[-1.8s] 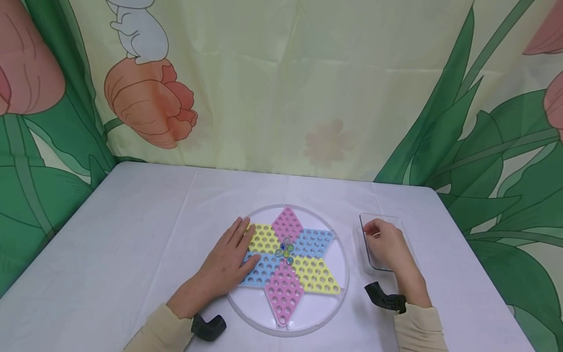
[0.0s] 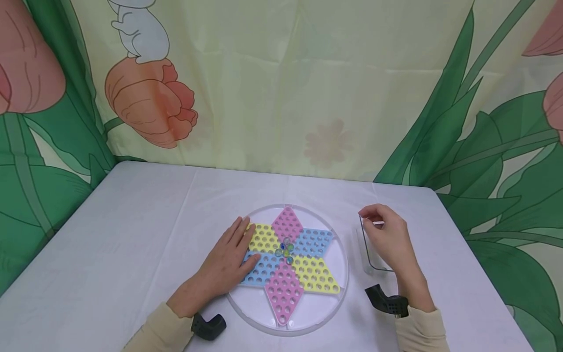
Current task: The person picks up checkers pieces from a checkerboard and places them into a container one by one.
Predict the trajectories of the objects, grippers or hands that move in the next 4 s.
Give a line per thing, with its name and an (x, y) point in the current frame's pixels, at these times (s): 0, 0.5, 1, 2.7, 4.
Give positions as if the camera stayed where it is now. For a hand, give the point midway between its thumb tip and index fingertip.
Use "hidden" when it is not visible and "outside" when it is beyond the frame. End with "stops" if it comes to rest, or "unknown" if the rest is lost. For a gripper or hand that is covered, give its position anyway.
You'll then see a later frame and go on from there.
right hand: (367, 217) (356, 217) (341, 222) (291, 250) (296, 244)

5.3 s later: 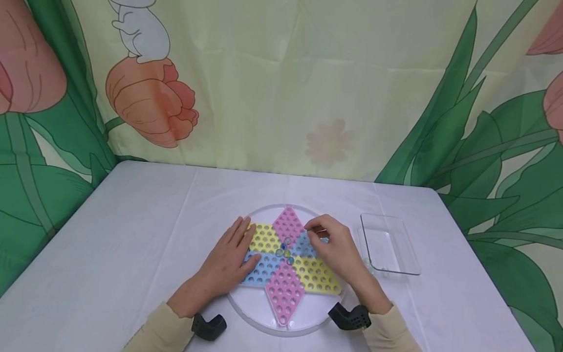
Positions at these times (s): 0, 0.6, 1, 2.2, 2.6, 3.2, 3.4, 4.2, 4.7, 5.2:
green glass marble: (308, 232) (314, 227) (320, 223) (348, 213) (362, 211) (379, 217) (378, 221) (369, 236) (368, 243) hidden
right hand: (310, 232) (317, 228) (323, 225) (352, 213) (367, 211) (384, 216) (383, 220) (372, 239) (371, 244) (370, 244)

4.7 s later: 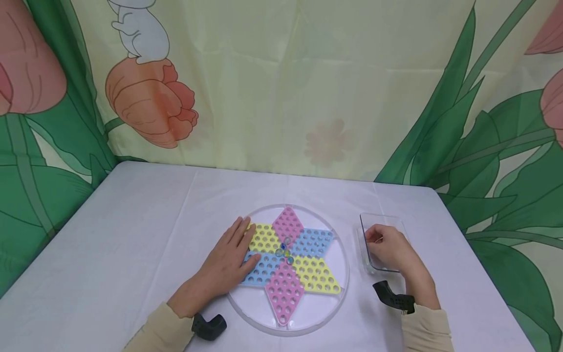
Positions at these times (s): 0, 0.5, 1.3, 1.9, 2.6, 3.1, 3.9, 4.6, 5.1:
right hand: (370, 243) (369, 244) (375, 222) (361, 218) (344, 222) (326, 230) (300, 248) (290, 261) (290, 263)

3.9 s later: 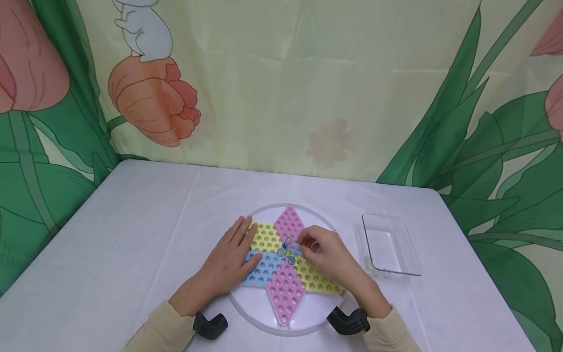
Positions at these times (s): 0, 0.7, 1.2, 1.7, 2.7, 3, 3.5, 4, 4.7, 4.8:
light blue glass marble: (291, 260) (291, 258) (291, 259) (291, 257) (322, 236) (333, 230) (346, 227) (356, 226) (368, 226) (370, 227)
right hand: (302, 248) (291, 261) (291, 263) (294, 260) (326, 237) (337, 232) (349, 227) (360, 225) (373, 225) (375, 226)

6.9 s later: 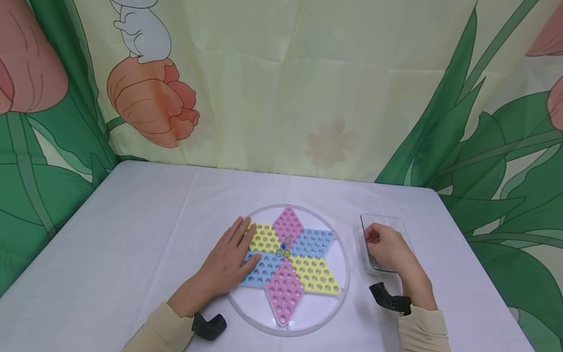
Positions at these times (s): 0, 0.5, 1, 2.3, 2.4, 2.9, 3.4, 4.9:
right hand: (370, 243) (371, 230) (361, 223) (302, 242) (298, 245) (288, 255) (287, 257) (291, 253)

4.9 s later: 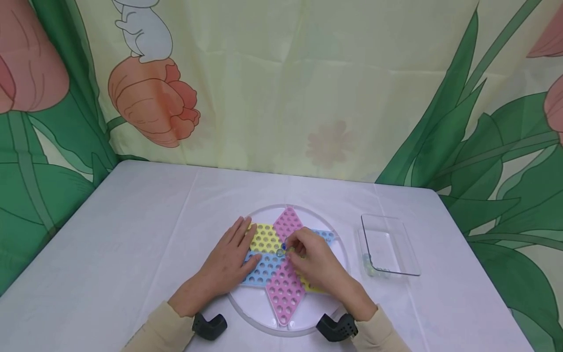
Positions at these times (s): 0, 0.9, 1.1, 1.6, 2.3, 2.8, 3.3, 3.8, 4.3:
yellow glass marble: (289, 249) (314, 233) (322, 228) (338, 221) (355, 217) (366, 217) (369, 220) (370, 226) (368, 233)
right hand: (292, 253) (316, 235) (325, 229) (343, 222) (360, 216) (371, 215) (374, 219) (374, 225) (371, 233)

